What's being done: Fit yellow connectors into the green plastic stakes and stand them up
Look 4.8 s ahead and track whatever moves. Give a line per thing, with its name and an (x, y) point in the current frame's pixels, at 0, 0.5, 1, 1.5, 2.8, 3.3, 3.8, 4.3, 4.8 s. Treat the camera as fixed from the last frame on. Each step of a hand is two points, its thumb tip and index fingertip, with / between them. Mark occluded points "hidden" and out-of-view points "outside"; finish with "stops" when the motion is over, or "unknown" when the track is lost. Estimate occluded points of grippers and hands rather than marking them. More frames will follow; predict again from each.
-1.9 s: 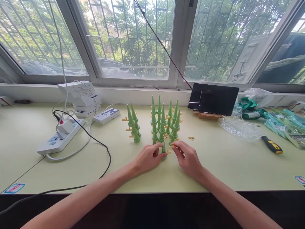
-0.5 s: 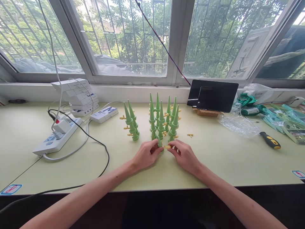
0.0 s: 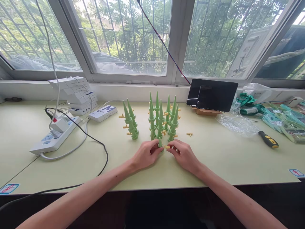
right hand: (168, 148)/(168, 149) (168, 148)/(168, 150) (168, 149)/(168, 151) (168, 149)/(168, 151) (168, 149)/(170, 156) (168, 150)/(167, 149) (168, 149)/(169, 154) (168, 150)/(167, 149) (169, 148)/(169, 154)

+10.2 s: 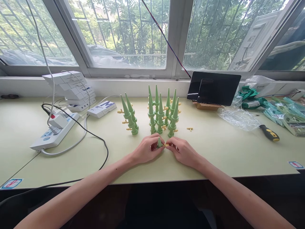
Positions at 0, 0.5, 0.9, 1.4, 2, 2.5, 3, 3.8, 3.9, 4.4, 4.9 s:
green plastic stake: (159, 143) (160, 144) (159, 143) (159, 144) (160, 145) (160, 147) (160, 148) (137, 126) (140, 125) (141, 129) (142, 129)
yellow connector: (166, 145) (166, 146) (166, 145) (166, 146) (166, 147) (166, 146) (166, 147) (144, 122) (145, 123) (148, 129) hidden
left hand: (163, 147)/(163, 148) (163, 149)/(164, 149) (163, 147)/(164, 147) (163, 148)/(163, 148) (163, 148)/(166, 149) (163, 148)/(167, 149) (161, 148)/(167, 149) (143, 124)/(143, 126) (144, 124)/(143, 126) (148, 129)/(145, 125) (145, 126)/(141, 123)
right hand: (168, 146)/(167, 148) (168, 146)/(168, 151) (168, 146)/(167, 148) (168, 146)/(168, 150) (169, 146)/(169, 152) (168, 145)/(171, 153) (168, 145)/(173, 153) (169, 142)/(176, 151) stops

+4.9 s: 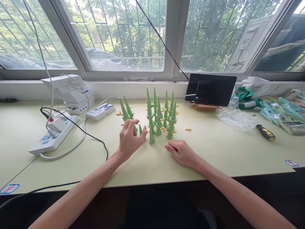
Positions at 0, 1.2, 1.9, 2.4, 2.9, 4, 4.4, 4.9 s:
green plastic stake: (152, 136) (156, 143) stops
yellow connector: (188, 130) (188, 130) (188, 130) (188, 131) (188, 131) (187, 134) (183, 138) (182, 138)
left hand: (144, 128)/(140, 125) (156, 140)/(162, 134) (152, 136)/(149, 144) (152, 136)/(149, 144) (152, 136)/(150, 143) (153, 135)/(152, 138) (157, 138)/(154, 137) (158, 139)/(155, 144)
right hand: (167, 145)/(177, 152) (169, 144)/(176, 152) (193, 126)/(190, 127) (191, 130)/(189, 131) (190, 130)/(191, 133) (189, 130)/(190, 134) (183, 134)/(185, 139) (182, 134)/(185, 141)

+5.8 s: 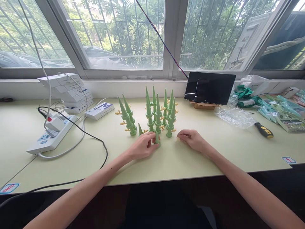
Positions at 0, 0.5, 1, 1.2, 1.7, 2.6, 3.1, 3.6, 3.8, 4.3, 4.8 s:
yellow connector: (179, 137) (166, 139) (163, 141) (164, 142) (163, 143) stops
right hand: (180, 136)/(178, 140) (168, 140)/(167, 142) (166, 143)/(163, 143) (166, 143)/(163, 143) (166, 145)/(164, 146) (166, 144)/(166, 146) (166, 143)/(167, 148) (167, 141)/(168, 147) (167, 142)/(168, 147) (167, 144)/(167, 148) (167, 145)/(167, 148)

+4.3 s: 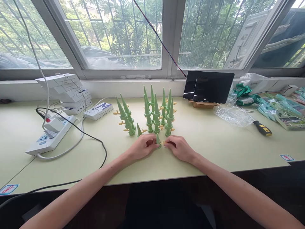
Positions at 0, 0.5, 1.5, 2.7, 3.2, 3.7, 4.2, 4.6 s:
green plastic stake: (158, 141) (158, 141) (159, 141) (159, 149) (158, 146) (160, 149) stops
left hand: (159, 144)/(157, 147) (159, 145)/(155, 147) (159, 145)/(158, 148) (160, 140)/(162, 137) (159, 139)/(160, 135) (160, 142)/(159, 140) (161, 142)/(159, 144) (160, 143)/(160, 141)
right hand: (166, 144)/(166, 147) (165, 144)/(166, 147) (165, 144)/(167, 149) (165, 143)/(169, 147) (164, 141)/(165, 150) (165, 141)/(170, 151) (165, 143)/(166, 151) (165, 142)/(171, 151)

